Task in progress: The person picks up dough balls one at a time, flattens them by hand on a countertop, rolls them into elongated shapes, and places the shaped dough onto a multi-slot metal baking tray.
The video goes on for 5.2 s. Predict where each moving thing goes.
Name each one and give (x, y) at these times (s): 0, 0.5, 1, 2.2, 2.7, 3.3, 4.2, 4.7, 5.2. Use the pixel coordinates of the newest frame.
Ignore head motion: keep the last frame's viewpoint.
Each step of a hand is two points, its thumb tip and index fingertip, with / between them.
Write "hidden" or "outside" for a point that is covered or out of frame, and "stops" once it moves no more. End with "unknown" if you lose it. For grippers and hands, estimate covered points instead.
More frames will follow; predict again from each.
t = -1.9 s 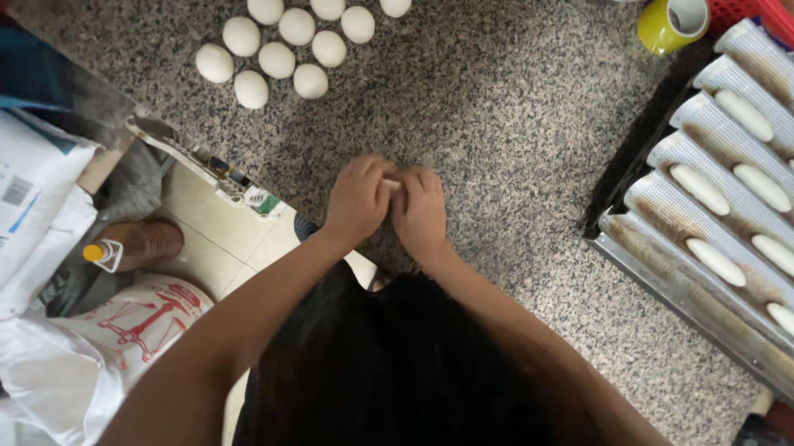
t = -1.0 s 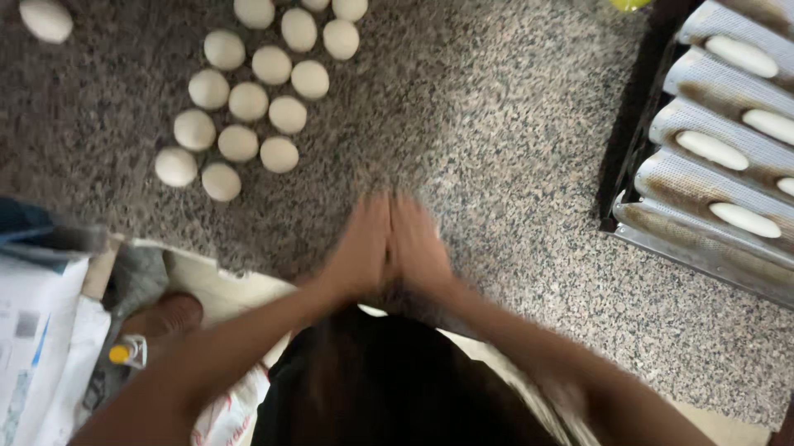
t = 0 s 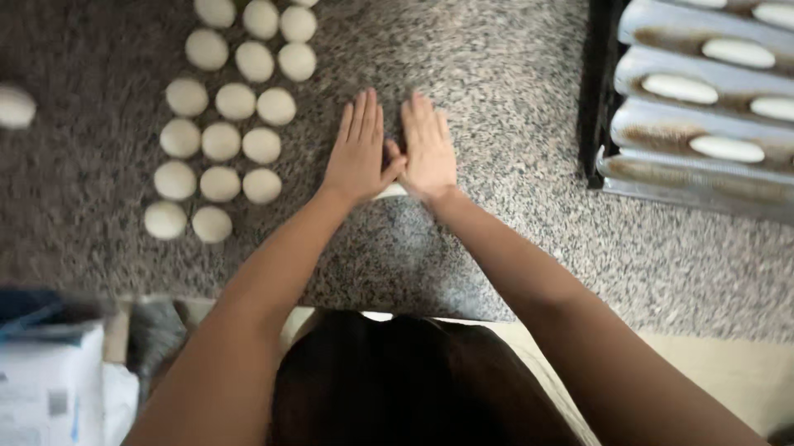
white dough piece: (391, 188) (385, 221) (378, 258) (677, 247) (767, 127) (754, 16) outside stops
white dough piece: (12, 107) (12, 107) (12, 107) (12, 107) (12, 107) (12, 107) (12, 107) (12, 107) outside
left hand: (398, 161)/(375, 112) (401, 203)/(396, 155) (356, 305)/(375, 270) (626, 250)/(625, 227) (703, 134)/(716, 110) (703, 13)/outside (368, 147)/(369, 132) (75, 63)/(80, 68) (85, 33)/(74, 39)
right hand: (393, 147)/(410, 109) (390, 197)/(420, 165) (379, 286)/(385, 253) (646, 257)/(634, 240) (753, 142)/(758, 109) (756, 35)/(754, 17) (479, 204)/(467, 214) (297, 179)/(278, 176) (304, 159)/(290, 151)

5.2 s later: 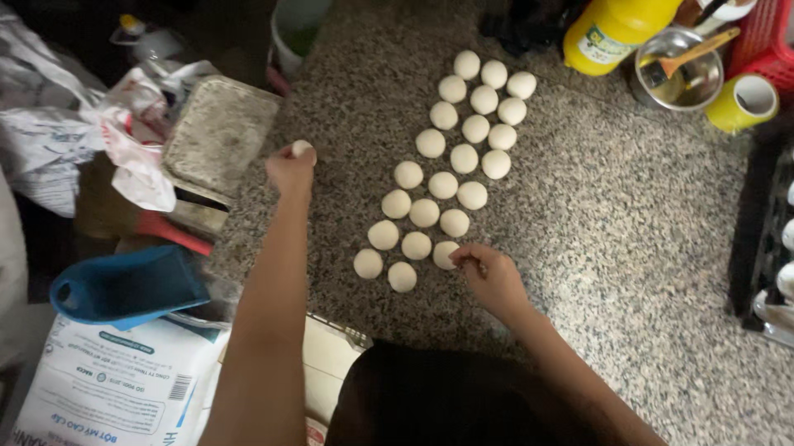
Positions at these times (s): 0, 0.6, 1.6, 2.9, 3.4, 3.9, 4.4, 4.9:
white dough piece: (301, 152) (487, 274) (731, 387) (677, 385) (638, 357) (628, 359) (635, 364) (641, 375)
left hand: (310, 148)/(298, 150) (477, 269)/(461, 235) (661, 323)/(649, 318) (555, 341)/(551, 344) (594, 336)/(594, 314) (581, 346)/(575, 339) (586, 367)/(595, 349) (584, 379)/(595, 355)
right hand: (468, 264)/(456, 256) (498, 255)/(478, 260) (682, 317)/(645, 333) (622, 378)/(602, 355) (610, 349)/(614, 313) (605, 355)/(597, 335) (595, 376)/(597, 351) (597, 384)/(599, 355)

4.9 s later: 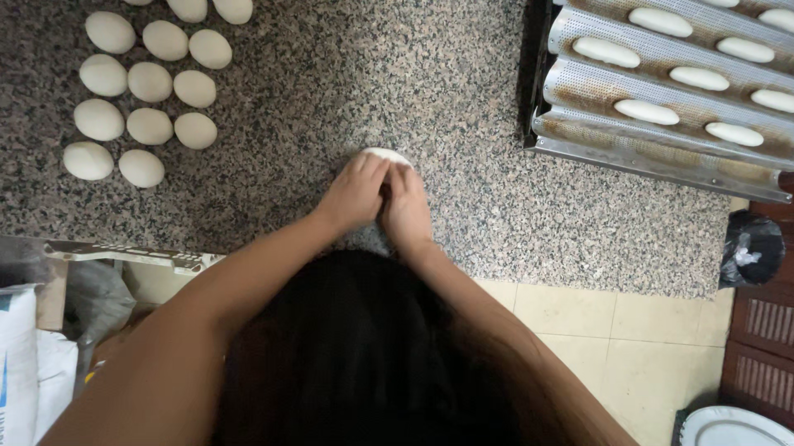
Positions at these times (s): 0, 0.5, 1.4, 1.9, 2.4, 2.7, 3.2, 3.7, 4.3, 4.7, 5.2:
white dough piece: (386, 159) (392, 175) (403, 172) (415, 169) (421, 163) (425, 109) (438, 125) (439, 164) (440, 211) (477, 243) (586, 306)
left hand: (377, 191)/(387, 165) (376, 189)/(381, 156) (382, 208)/(392, 171) (381, 191)/(386, 188) (395, 215)/(379, 169) (406, 95)/(380, 56) (419, 110)/(393, 69) (407, 162)/(395, 118) (377, 238)/(392, 201) (375, 226)/(388, 205) (461, 259)/(454, 237)
right hand: (390, 194)/(391, 164) (411, 189)/(403, 167) (400, 213)/(402, 180) (402, 200)/(399, 192) (375, 223)/(384, 180) (395, 95)/(413, 60) (408, 105)/(431, 74) (388, 164)/(408, 124) (405, 246)/(409, 209) (425, 229)/(429, 213) (490, 255)/(484, 228)

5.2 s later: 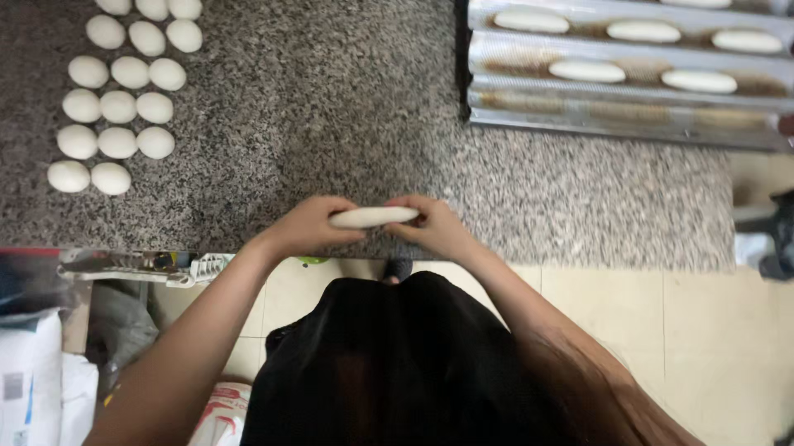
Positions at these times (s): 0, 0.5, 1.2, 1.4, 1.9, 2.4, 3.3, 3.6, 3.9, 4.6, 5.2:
white dough piece: (373, 217) (413, 245) (594, 147) (650, 117) (684, 9) outside outside stops
left hand: (360, 237)/(360, 222) (404, 267)/(405, 227) (561, 166)/(565, 137) (623, 128)/(634, 103) (647, 21)/(656, 2) outside (410, 153)/(403, 143) (274, 242)/(267, 234) (212, 243)/(201, 216) (156, 120)/(162, 103) outside
right hand: (389, 230)/(386, 208) (426, 259)/(426, 240) (599, 161)/(593, 146) (650, 135)/(644, 116) (696, 23)/(696, 8) outside (440, 170)/(435, 162) (324, 226)/(314, 224) (263, 225)/(254, 221) (224, 70)/(223, 71) (182, 24)/(185, 23)

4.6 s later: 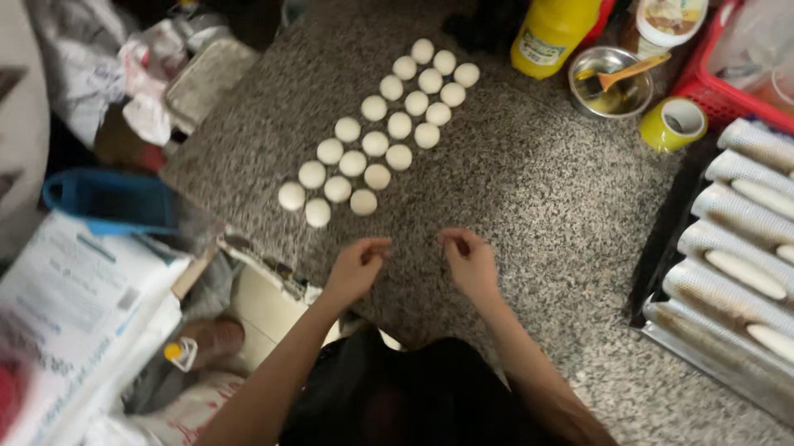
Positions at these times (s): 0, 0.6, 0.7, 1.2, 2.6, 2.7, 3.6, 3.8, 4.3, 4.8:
white dough piece: (423, 51) (423, 51) (423, 51) (425, 79) (472, 283) (471, 293) (478, 257) (484, 254) (457, 307) (452, 302)
left hand: (379, 252)/(388, 239) (393, 90)/(393, 87) (403, 57)/(398, 62) (422, 97)/(425, 81) (484, 263)/(477, 274) (476, 259)/(471, 271) (408, 278)/(412, 281) (410, 294)/(413, 293) (458, 290)/(459, 279) (443, 323)/(454, 305)
right hand: (448, 238)/(444, 235) (433, 193)/(433, 190) (429, 197)/(431, 194) (423, 192)/(423, 189) (505, 267)/(473, 278) (515, 266)/(487, 287) (480, 265)/(471, 253) (464, 284)/(458, 260) (471, 312)/(472, 276) (462, 332)/(461, 308)

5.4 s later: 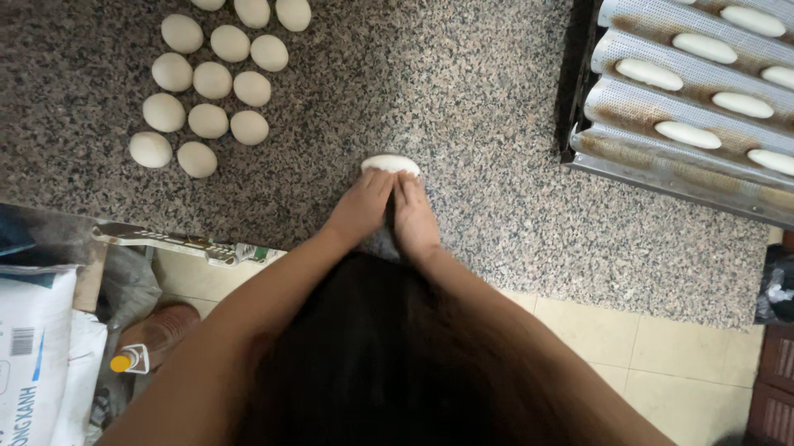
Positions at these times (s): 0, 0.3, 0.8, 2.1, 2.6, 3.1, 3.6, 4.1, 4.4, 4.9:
white dough piece: (391, 166) (393, 174) (382, 178) hidden (389, 210) (387, 198) (387, 206) (387, 213) (384, 213) (375, 105)
left hand: (385, 196)/(392, 177) (379, 193)/(385, 163) (376, 214)/(380, 185) (401, 197)/(380, 154) (400, 233)/(383, 184) (401, 233)/(388, 180) (418, 168)/(401, 115) (360, 229)/(371, 197) (356, 224)/(366, 210) (350, 107)/(359, 89)
right hand: (401, 201)/(396, 174) (401, 188)/(397, 162) (396, 209)/(391, 187) (389, 203)/(397, 168) (376, 229)/(385, 185) (378, 208)/(392, 164) (390, 169)/(408, 117) (403, 226)/(410, 198) (399, 224)/(403, 213) (398, 127)/(403, 110)

